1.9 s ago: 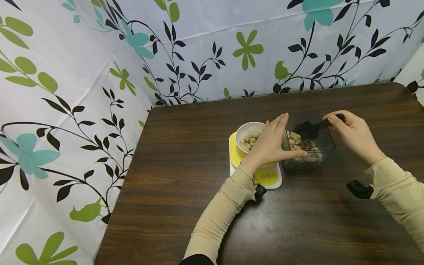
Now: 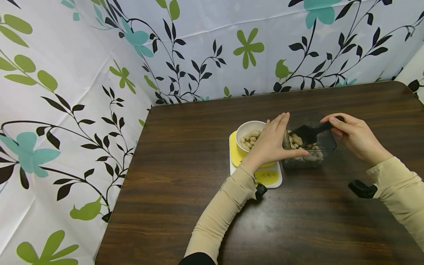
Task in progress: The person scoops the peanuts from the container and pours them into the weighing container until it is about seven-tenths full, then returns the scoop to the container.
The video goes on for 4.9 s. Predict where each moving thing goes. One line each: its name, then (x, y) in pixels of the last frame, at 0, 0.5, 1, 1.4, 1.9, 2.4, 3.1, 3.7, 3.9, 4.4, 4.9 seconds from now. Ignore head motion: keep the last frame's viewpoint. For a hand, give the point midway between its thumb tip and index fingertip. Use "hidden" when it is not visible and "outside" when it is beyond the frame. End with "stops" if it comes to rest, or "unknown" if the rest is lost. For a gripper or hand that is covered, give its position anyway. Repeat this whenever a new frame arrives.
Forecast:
black plastic scoop: (315, 132) (315, 129) (312, 130) (313, 129) (315, 136) (315, 133) (316, 135) (324, 132) (327, 132) (329, 132) (331, 128)
scoopful of peanuts: hidden hidden hidden hidden hidden (298, 144) (299, 141) (301, 137) (303, 137) (305, 135) (306, 132)
right hand: (320, 121) (323, 117) (315, 118) (320, 116) (323, 125) (323, 123) (327, 126) (338, 123) (342, 124) (345, 123) (348, 120)

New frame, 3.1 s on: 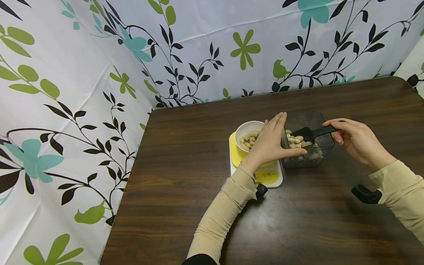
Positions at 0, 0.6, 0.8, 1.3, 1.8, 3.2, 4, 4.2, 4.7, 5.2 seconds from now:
black plastic scoop: (313, 134) (321, 130) (324, 130) (326, 130) (328, 126) (284, 114) (279, 117) (280, 117) (280, 115) (295, 104)
scoopful of peanuts: (297, 140) (299, 136) (301, 136) (303, 134) (303, 131) (266, 123) (254, 137) stops
right hand: (324, 125) (335, 121) (338, 122) (341, 121) (344, 118) (296, 101) (289, 104) (289, 103) (291, 102) (313, 89)

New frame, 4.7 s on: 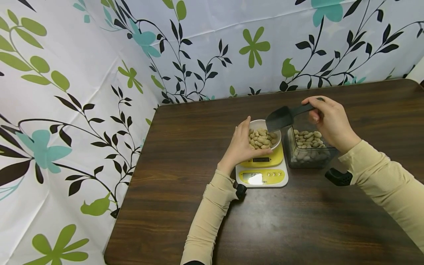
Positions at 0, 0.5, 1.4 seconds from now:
black plastic scoop: (290, 114) (305, 104) (321, 126)
left hand: (257, 133) (264, 125) unknown
right hand: (301, 101) (325, 89) (340, 108)

